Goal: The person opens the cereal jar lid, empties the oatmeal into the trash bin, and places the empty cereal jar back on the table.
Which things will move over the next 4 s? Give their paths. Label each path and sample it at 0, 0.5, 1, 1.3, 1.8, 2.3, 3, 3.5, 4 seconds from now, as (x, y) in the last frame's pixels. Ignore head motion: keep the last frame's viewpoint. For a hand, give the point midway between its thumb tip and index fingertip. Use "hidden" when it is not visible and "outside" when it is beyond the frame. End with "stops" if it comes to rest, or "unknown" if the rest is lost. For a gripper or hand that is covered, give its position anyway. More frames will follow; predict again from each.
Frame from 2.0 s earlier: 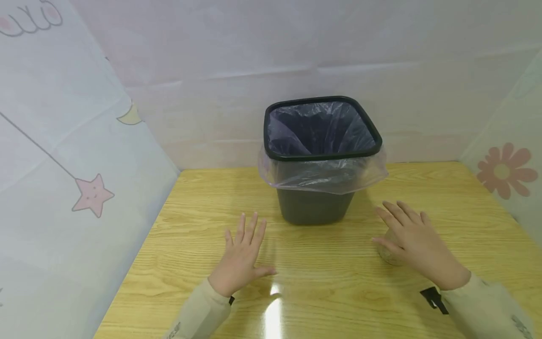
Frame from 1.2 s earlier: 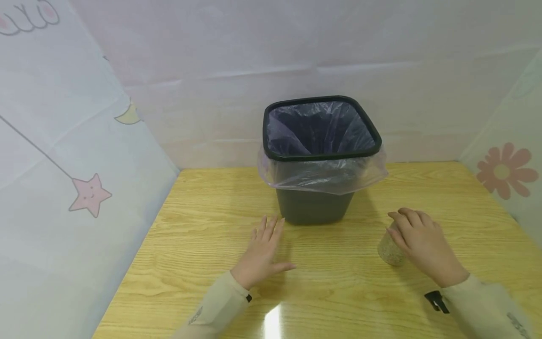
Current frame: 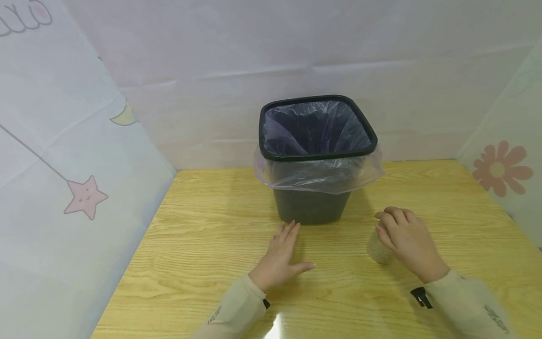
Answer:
small clear lidded oatmeal jar: (381, 244) (374, 244) (365, 244) (357, 243) (342, 246) (333, 247) (320, 248) (309, 250) (305, 248)
right hand: (385, 224) (376, 223) (366, 223) (357, 223) (339, 225) (329, 227) (317, 232) (308, 235) (302, 236)

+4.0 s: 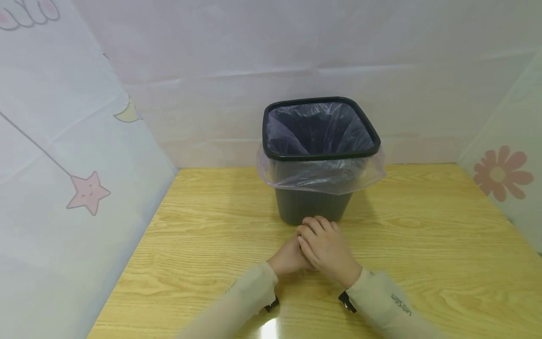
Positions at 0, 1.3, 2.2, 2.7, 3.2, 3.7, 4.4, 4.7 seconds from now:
small clear lidded oatmeal jar: (307, 248) (294, 242) (290, 242) (288, 240) (288, 240) (291, 240) (285, 240) (283, 237)
left hand: (329, 250) (316, 247) (313, 252) (313, 252) (316, 246) (316, 251) (314, 251) (310, 248)
right hand: (304, 236) (292, 233) (293, 232) (292, 232) (292, 233) (291, 234) (290, 232) (289, 230)

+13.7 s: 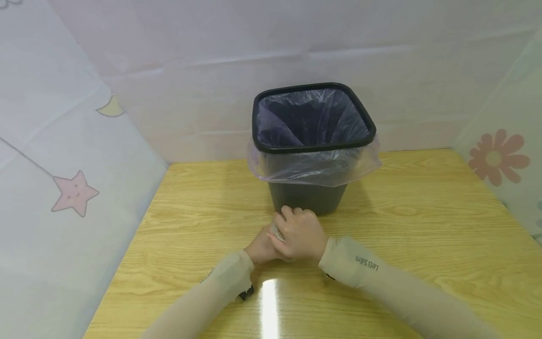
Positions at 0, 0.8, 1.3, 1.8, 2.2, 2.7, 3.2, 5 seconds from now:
left hand: (304, 243) (302, 241) (300, 243) (298, 237) (300, 237) (302, 242) (301, 242) (295, 237)

